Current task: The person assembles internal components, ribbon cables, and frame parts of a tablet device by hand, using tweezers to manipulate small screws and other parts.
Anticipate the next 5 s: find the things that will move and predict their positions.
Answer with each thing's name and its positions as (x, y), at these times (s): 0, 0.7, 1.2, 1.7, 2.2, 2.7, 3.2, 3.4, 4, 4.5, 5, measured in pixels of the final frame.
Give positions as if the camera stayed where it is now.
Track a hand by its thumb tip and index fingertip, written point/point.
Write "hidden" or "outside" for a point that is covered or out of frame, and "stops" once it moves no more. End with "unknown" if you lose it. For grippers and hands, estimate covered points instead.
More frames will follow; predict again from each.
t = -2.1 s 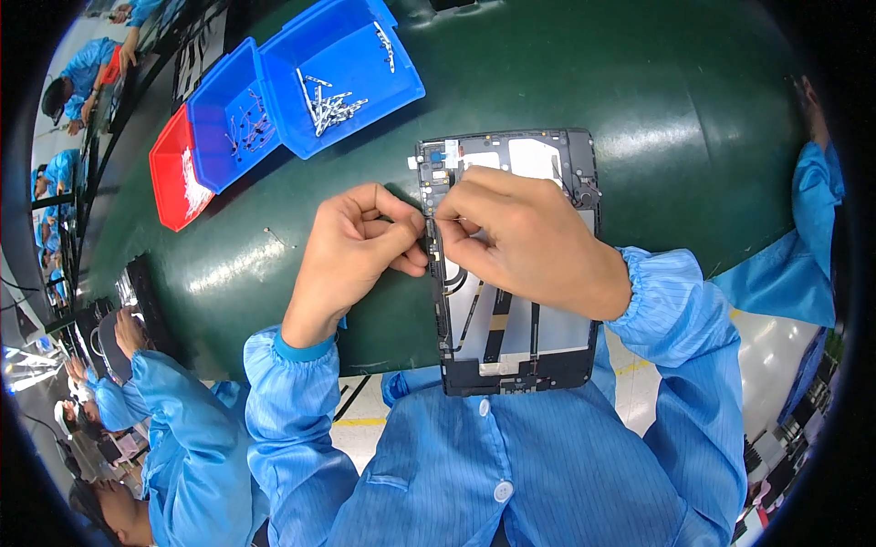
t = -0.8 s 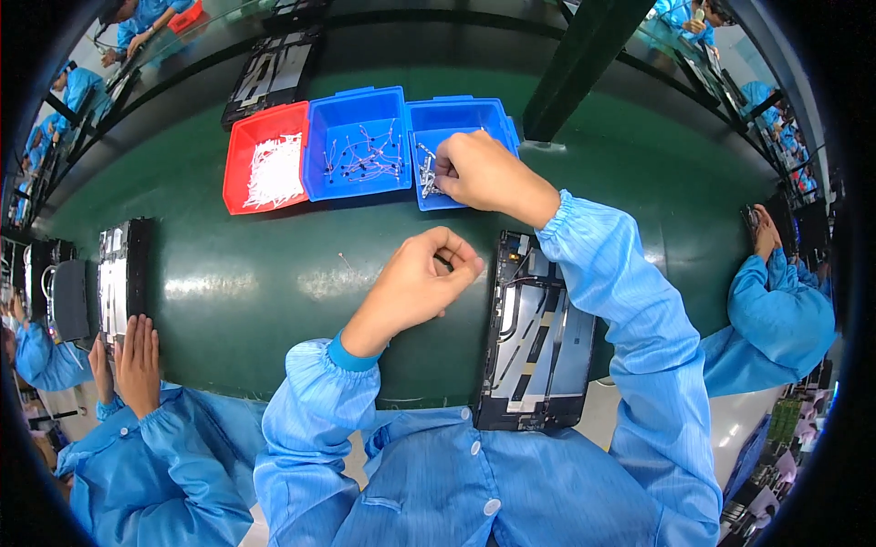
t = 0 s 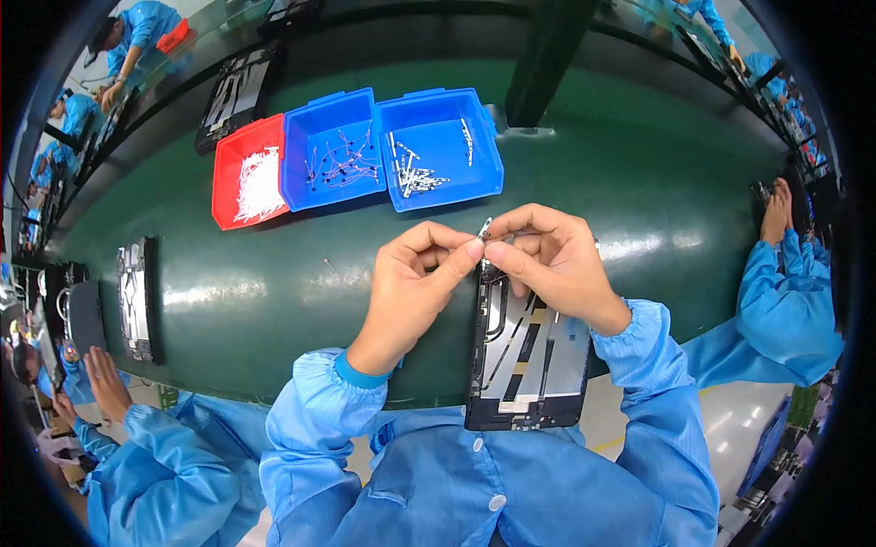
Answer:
open black tablet assembly: (531, 335) (531, 335) (531, 335) (529, 329) (572, 284) (556, 158) (560, 163) (563, 166) (568, 174) (563, 174) (575, 177)
small silver button strip: (485, 230) (475, 264) (549, 215) (574, 284) (651, 246) (655, 249) (645, 245) (645, 249) (647, 259) stops
left hand: (476, 248)/(474, 247) (468, 254)/(465, 254) (239, 186)/(241, 188) (477, 342)/(451, 291) (575, 290)/(570, 293) (570, 242)/(572, 212) (570, 247)/(574, 213) (573, 251)/(576, 214) (568, 252)/(573, 207) (565, 250)/(573, 215) (569, 249)/(582, 195)
right hand: (493, 252)/(489, 239) (494, 268)/(496, 261) (555, 215)/(552, 210) (587, 274)/(585, 276) (666, 251)/(664, 245) (666, 240)/(663, 240) (653, 243)/(652, 239) (651, 249)/(650, 245) (656, 254)/(656, 258) (658, 254)/(654, 252) (659, 233)/(656, 227)

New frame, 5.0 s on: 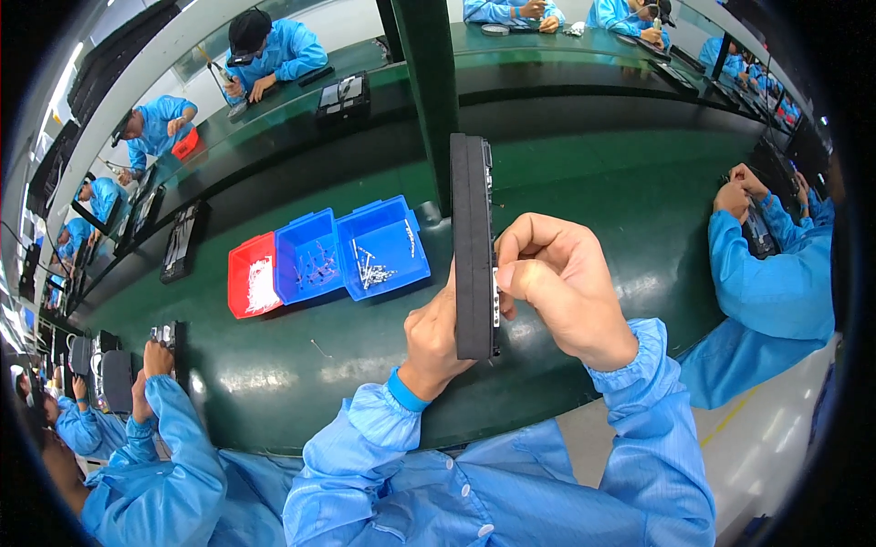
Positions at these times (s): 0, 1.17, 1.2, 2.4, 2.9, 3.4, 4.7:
open black tablet assembly: (475, 248) (466, 244) (467, 244) (467, 379) (453, 372) (487, 363) (509, 160)
thin wire with tiny microphone: (320, 349) (320, 349) (320, 349) (320, 349) (320, 349) (320, 349) (444, 343)
left hand: (489, 306)/(475, 261) (488, 306)/(461, 252) (489, 306)/(461, 250) (449, 350)/(442, 322) (432, 337)/(460, 317) (416, 352)/(420, 319) (437, 330)/(437, 328)
right hand: (499, 273)/(498, 270) (495, 300)/(494, 246) (496, 298)/(495, 246) (517, 394)/(504, 402) (488, 406)/(451, 426) (566, 357)/(554, 341) (547, 195)/(547, 166)

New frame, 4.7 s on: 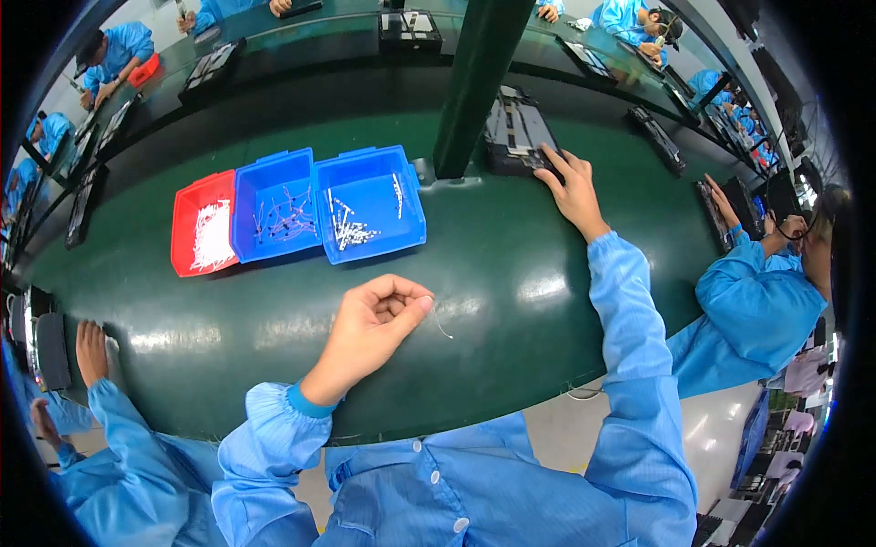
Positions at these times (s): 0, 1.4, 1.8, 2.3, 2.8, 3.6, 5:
open black tablet assembly: (517, 133) (280, 121) stops
thin wire with tiny microphone: (439, 321) (424, 281) (428, 294) (427, 295) (433, 275) (433, 270) (434, 264)
bunch of thin red and black wires: (283, 216) (283, 216) (283, 216) (283, 216) (283, 216) (291, 204) (267, 306)
left hand: (429, 304)/(428, 302) (401, 290)/(396, 284) (415, 305)/(414, 294) (413, 301)/(411, 282) (294, 230)/(295, 185) (281, 208)/(281, 198) (276, 232)/(289, 224)
right hand: (540, 176)/(547, 148) (445, 291)/(447, 277) (436, 303)/(435, 289) (436, 303)/(438, 292) (440, 282)/(439, 277) (438, 275)/(438, 270) (442, 268)/(444, 265)

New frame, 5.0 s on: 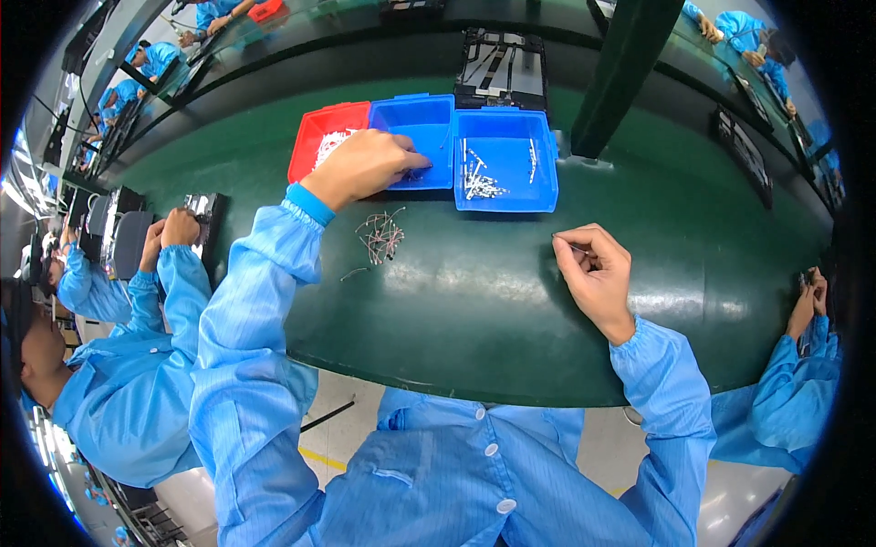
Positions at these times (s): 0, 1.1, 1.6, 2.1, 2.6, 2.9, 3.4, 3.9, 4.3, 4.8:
left hand: (402, 168)/(417, 164) (355, 209)/(364, 198) (409, 168)/(418, 160) (403, 146)/(401, 140) (426, 151)/(436, 144) (432, 149)/(447, 143) (416, 141)/(417, 137) (409, 140)/(408, 130) (347, 220)/(345, 211) (381, 274)/(394, 260)
right hand: (560, 243)/(562, 240) (564, 241)/(565, 239) (567, 240)/(569, 239) (569, 239)/(570, 237) (580, 234)/(581, 230) (579, 234)/(579, 230) (574, 234)/(575, 233) (567, 241)/(568, 239) stops

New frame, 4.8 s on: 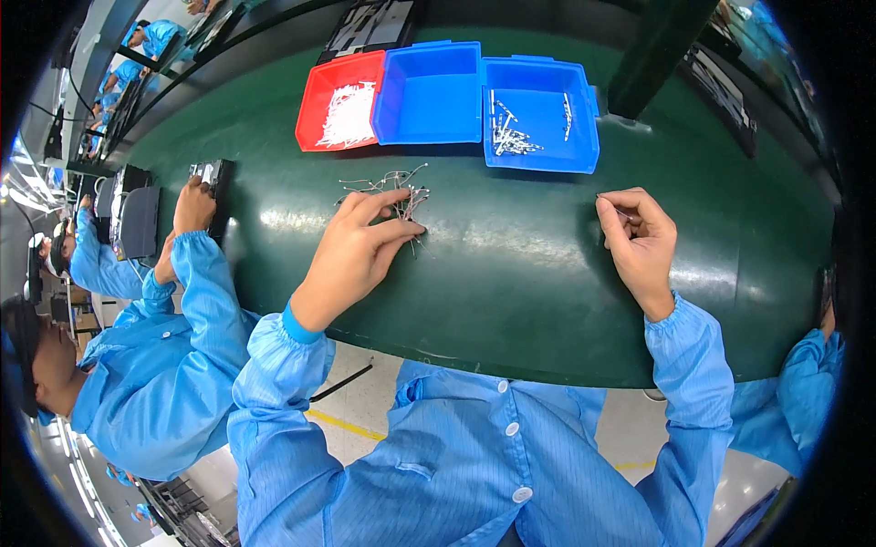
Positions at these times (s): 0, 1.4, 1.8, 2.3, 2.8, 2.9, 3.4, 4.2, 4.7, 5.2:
open black tablet assembly: (721, 96) (721, 96) (721, 96) (721, 96) (721, 96) (721, 96) (631, 29) (711, 145) (632, 294) (595, 310)
thin wire with tiny microphone: hidden (596, 231) (596, 239) (595, 242) (578, 224) (582, 223) (599, 257) (594, 249) (614, 273) (596, 288)
left hand: (402, 237)/(416, 222) (570, 232)/(577, 214) (568, 233)/(574, 219) (567, 237)/(574, 222) (552, 221)/(552, 211) (554, 222)/(555, 213) (575, 250)/(575, 243) (572, 239)/(569, 239) (602, 273)/(603, 265) (584, 286)/(583, 276)
right hand: (603, 205)/(605, 205) (592, 234)/(597, 227) (587, 239)/(591, 232) (586, 244)/(590, 238) (650, 197)/(659, 185) (686, 136)/(703, 121) (659, 84)/(673, 75) (737, 188)/(722, 189) (638, 378)/(627, 386) (648, 224)/(646, 221)

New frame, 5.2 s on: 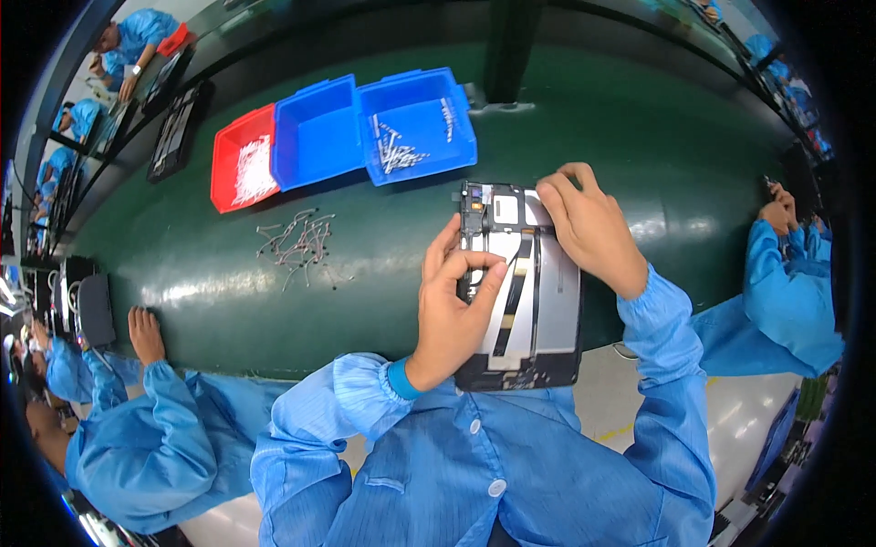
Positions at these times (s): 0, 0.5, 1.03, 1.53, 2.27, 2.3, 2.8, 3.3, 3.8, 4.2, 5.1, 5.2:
open black tablet assembly: (520, 287) (510, 307) stops
thin wire with tiny microphone: (512, 265) (469, 275) (466, 256) (454, 258) (452, 260) (452, 260) (463, 258) hidden hidden hidden hidden hidden
small silver button strip: hidden hidden hidden hidden hidden hidden hidden hidden hidden (396, 152) (444, 213) (447, 211)
left hand: (500, 268)/(496, 259) (446, 279)/(443, 270) (440, 270)/(436, 247) (441, 260)/(439, 260) (439, 267)/(437, 263) (439, 267)/(436, 263) (444, 266)/(439, 261) (459, 259)/(449, 253) (445, 237)/(436, 239) (414, 208)/(411, 212) (453, 236)/(450, 231) (449, 227)/(446, 222)
right hand: (547, 191)/(548, 190) (474, 294)/(473, 266) (478, 264)/(480, 254) (470, 270)/(477, 262) (472, 271)/(475, 262) (471, 272)/(477, 263) (486, 268)/(494, 262) (467, 174)/(471, 167) (418, 154)/(414, 150) (411, 152)/(417, 144) (456, 215)/(454, 216) (458, 218)/(461, 218)

